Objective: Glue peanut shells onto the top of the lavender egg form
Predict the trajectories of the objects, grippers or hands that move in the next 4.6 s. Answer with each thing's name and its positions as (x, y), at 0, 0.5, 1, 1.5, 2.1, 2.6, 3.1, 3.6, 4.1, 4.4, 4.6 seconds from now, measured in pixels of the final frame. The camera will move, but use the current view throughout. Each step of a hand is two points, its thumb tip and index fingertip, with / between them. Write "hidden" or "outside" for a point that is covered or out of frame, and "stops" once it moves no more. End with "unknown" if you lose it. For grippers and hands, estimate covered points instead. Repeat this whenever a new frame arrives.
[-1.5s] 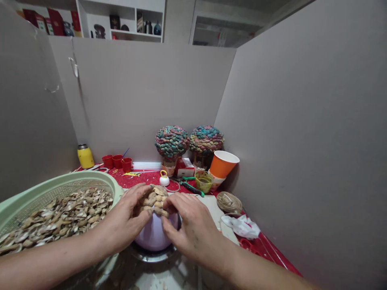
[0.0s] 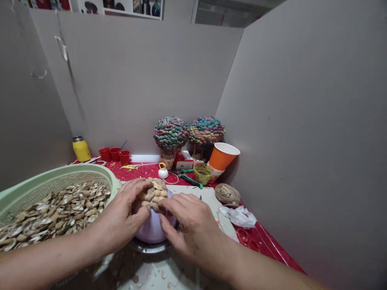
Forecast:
right hand: (164, 216)/(158, 214) (167, 216)/(163, 219) (163, 214)/(159, 216) (164, 215)/(159, 219) (166, 217)/(158, 213) (167, 218)/(159, 214) (178, 217)/(168, 211) (168, 215)/(167, 216) stops

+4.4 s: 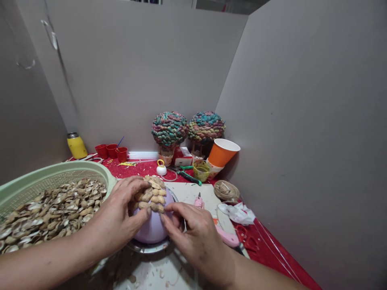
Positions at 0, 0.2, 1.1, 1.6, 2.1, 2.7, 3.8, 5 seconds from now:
right hand: (165, 214)/(163, 213) (166, 215)/(163, 216) (166, 220)/(158, 214) (166, 223)/(155, 212) (167, 221)/(154, 213) (172, 225)/(158, 212) (183, 242)/(171, 224) (262, 200)/(243, 186)

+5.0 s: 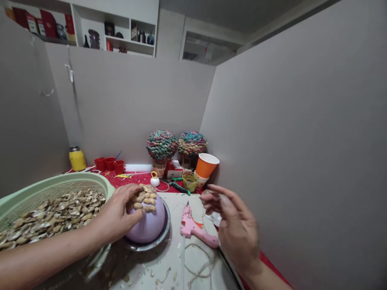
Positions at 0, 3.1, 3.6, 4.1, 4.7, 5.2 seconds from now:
right hand: (221, 197)/(211, 188) outside/(168, 245) outside/(179, 251) outside outside outside

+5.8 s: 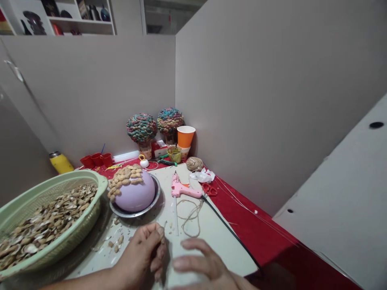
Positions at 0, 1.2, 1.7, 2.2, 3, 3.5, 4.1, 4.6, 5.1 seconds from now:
pink hot glue gun: (183, 189) (183, 189) (202, 163) (194, 171) (187, 178) (190, 181) (191, 200) (189, 201) (186, 200)
peanut shell: hidden hidden hidden hidden hidden hidden (162, 205) (160, 207) (173, 222)
right hand: outside (185, 194)/(174, 185) (196, 170)/(191, 170) (179, 171)/(182, 179) (175, 180)/(176, 185) (173, 186)/(172, 191) (181, 211)/(167, 215) (182, 216)/(168, 224) (178, 212)/(165, 216)

